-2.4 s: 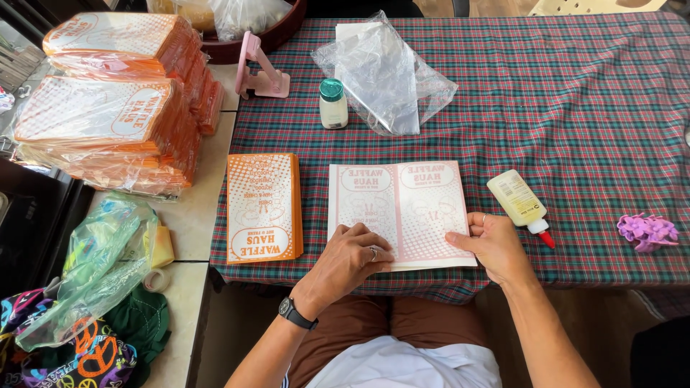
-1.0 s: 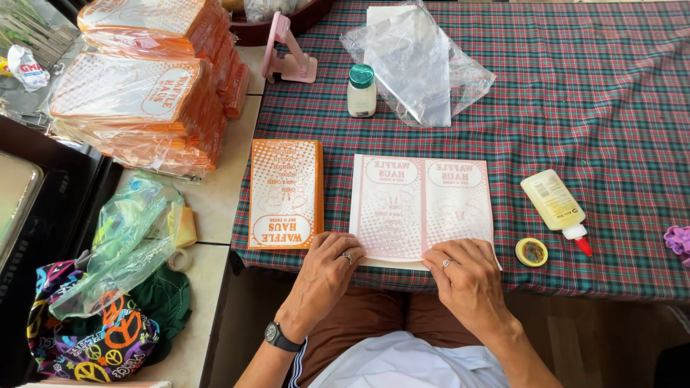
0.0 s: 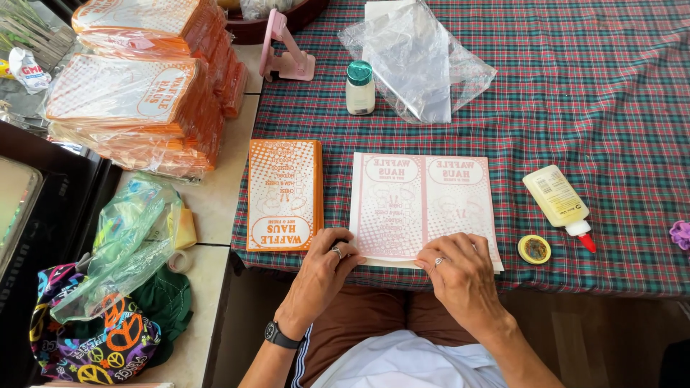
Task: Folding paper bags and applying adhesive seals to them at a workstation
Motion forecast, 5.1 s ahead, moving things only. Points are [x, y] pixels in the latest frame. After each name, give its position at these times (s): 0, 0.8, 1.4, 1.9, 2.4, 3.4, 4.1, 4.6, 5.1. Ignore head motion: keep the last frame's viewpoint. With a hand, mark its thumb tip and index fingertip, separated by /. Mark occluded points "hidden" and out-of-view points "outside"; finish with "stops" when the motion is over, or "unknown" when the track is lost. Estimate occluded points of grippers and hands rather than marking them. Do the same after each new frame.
round blue jar lid: [534, 249] [534, 249] [534, 249] [534, 249] [534, 249] [534, 249] [568, 256] [494, 270] [494, 270]
left hand: [360, 255]/[352, 252] [364, 246]/[352, 254] [354, 247]/[368, 253] [376, 290]/[397, 257] [426, 308]/[426, 257] [421, 313]/[434, 256] [418, 314]/[432, 255] stops
right hand: [417, 258]/[423, 261] [422, 255]/[424, 254] [424, 256]/[425, 254] [436, 259]/[442, 256] [453, 256]/[459, 257] [496, 259]/[488, 254] [564, 269]/[568, 249] [480, 274]/[486, 258] [480, 273]/[485, 257]

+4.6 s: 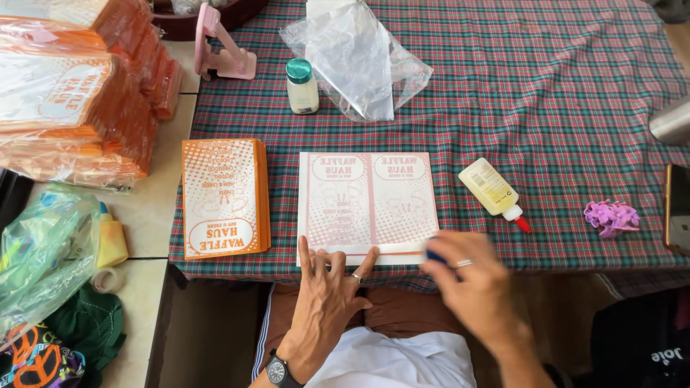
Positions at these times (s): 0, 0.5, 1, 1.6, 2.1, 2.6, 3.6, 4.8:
round blue jar lid: [437, 255] [438, 256] [418, 254] [344, 248] hidden hidden [272, 233] [272, 233]
left hand: [371, 305]/[380, 246] [366, 306]/[376, 246] [368, 307]/[376, 246] [370, 300]/[356, 246] [361, 271]/[358, 260] [353, 265]/[349, 252] [313, 243]/[305, 252] [372, 254]/[368, 267]
right hand: [423, 260]/[428, 245] [424, 260]/[427, 244] [403, 260]/[405, 246] [347, 254]/[348, 221] [379, 263]/[372, 258] [379, 261]/[372, 255] [359, 258]/[363, 239] [426, 251]/[427, 247]

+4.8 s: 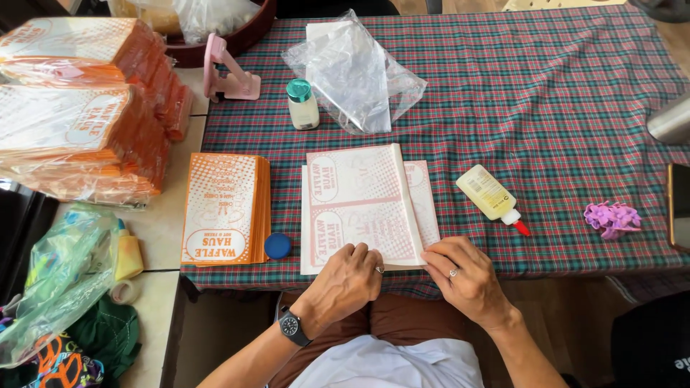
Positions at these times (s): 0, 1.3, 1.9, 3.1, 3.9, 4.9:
left hand: [372, 262]/[368, 275] [406, 257]/[402, 251] [404, 255]/[400, 245] [332, 260]/[322, 262] [331, 256]/[321, 263] [284, 257]/[306, 243]
right hand: [424, 258]/[424, 254] [425, 256]/[428, 260] [426, 258]/[429, 261] [406, 282]/[391, 262] [402, 280]/[389, 261] [408, 286]/[391, 264]

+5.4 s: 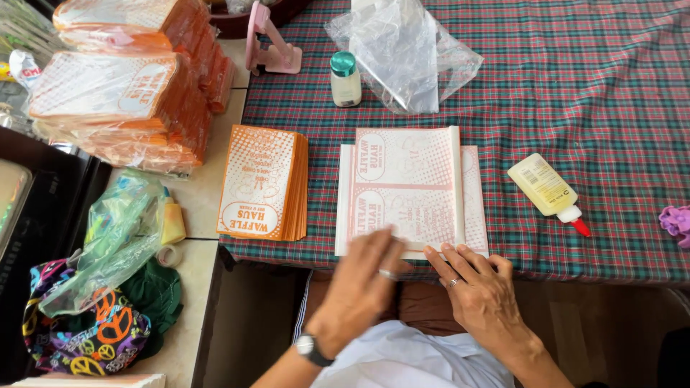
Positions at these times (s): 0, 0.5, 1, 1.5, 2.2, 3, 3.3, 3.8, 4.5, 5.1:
printed Waffle Haus paper bag sheet: [408, 189] [408, 191] [406, 189] [404, 189] [405, 188] [403, 187] [402, 187] [399, 204] [396, 224] [405, 272]
round blue jar lid: hidden hidden hidden hidden hidden [498, 252] [474, 250] [458, 208] [481, 137] [481, 137]
left hand: [405, 268]/[403, 243] [338, 252]/[350, 230] [345, 247]/[342, 230] [334, 249]/[331, 227] [345, 264]/[364, 229] [410, 267]/[401, 242] [413, 271]/[400, 242] [424, 284]/[436, 271] [421, 285]/[435, 282] [407, 249]/[416, 229]
right hand: [445, 274]/[427, 251] [450, 276]/[429, 252] [476, 272]/[439, 244] [484, 271]/[460, 239] [462, 263]/[452, 235] [482, 259]/[500, 254] [460, 256]/[470, 251] [439, 213]/[451, 208] [458, 207]/[458, 206] [436, 270]/[432, 255]

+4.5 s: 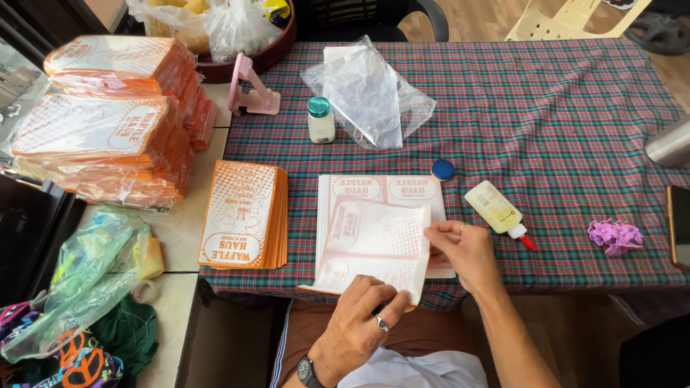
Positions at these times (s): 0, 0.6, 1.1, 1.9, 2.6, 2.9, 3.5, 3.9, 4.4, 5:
printed Waffle Haus paper bag sheet: [374, 248] [384, 289] [370, 292] [379, 297] [381, 288] [398, 197] [384, 225] stops
round blue jar lid: [442, 169] [442, 169] [442, 169] [442, 169] [442, 169] [442, 169] [442, 169] [442, 169] [442, 169] [388, 266]
left hand: [400, 299]/[411, 295] [385, 268]/[392, 250] [377, 272]/[376, 266] [376, 275]/[376, 267] [372, 261]/[369, 261] [365, 250]/[384, 227] [362, 272]/[362, 272] stops
right hand: [427, 231]/[427, 231] [412, 288]/[407, 274] [412, 298]/[416, 287] [418, 310]/[423, 302] [429, 297]/[434, 273] [445, 234]/[445, 234] [417, 267]/[404, 267] [415, 267]/[405, 270] [433, 204]/[432, 199] [377, 280]/[377, 260]

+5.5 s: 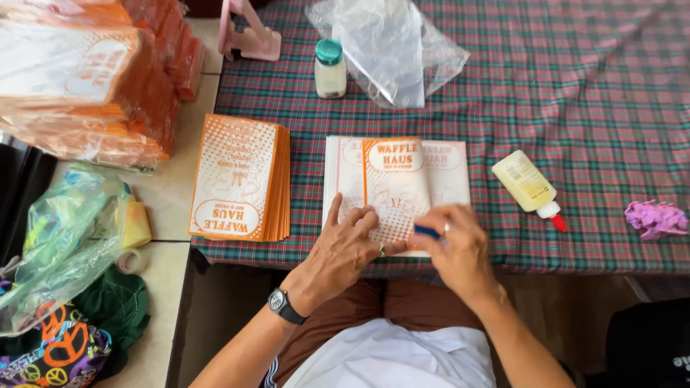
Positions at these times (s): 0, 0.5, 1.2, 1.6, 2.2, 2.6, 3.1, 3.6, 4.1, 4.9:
printed Waffle Haus paper bag sheet: [397, 194] [399, 198] [398, 198] [398, 221] [257, 164] [224, 167] [230, 171] stops
round blue jar lid: [427, 231] [433, 134] [418, 251] [512, 232] [515, 229] [521, 229] [521, 229] hidden hidden hidden
stack of unfolded printed sheets: [447, 184] [447, 184] [447, 184] [447, 184] [447, 184] [447, 184] [401, 202] [436, 184] [431, 205] [421, 198]
left hand: [375, 250]/[372, 261] [367, 236]/[391, 217] [367, 240]/[381, 220] [402, 310]/[399, 251] [224, 131]/[177, 92] [266, 156]/[260, 135] [340, 191]/[321, 174] [341, 196]/[342, 189] [363, 200]/[351, 186] [364, 197]/[360, 191]
right hand: [409, 240]/[415, 224] [418, 140]/[425, 124] [402, 259]/[405, 240] [514, 241]/[505, 223] [508, 241]/[503, 226] [471, 236]/[471, 214] [450, 210]/[468, 191] [474, 207]/[502, 191] [459, 211]/[492, 179] [460, 221]/[469, 210]

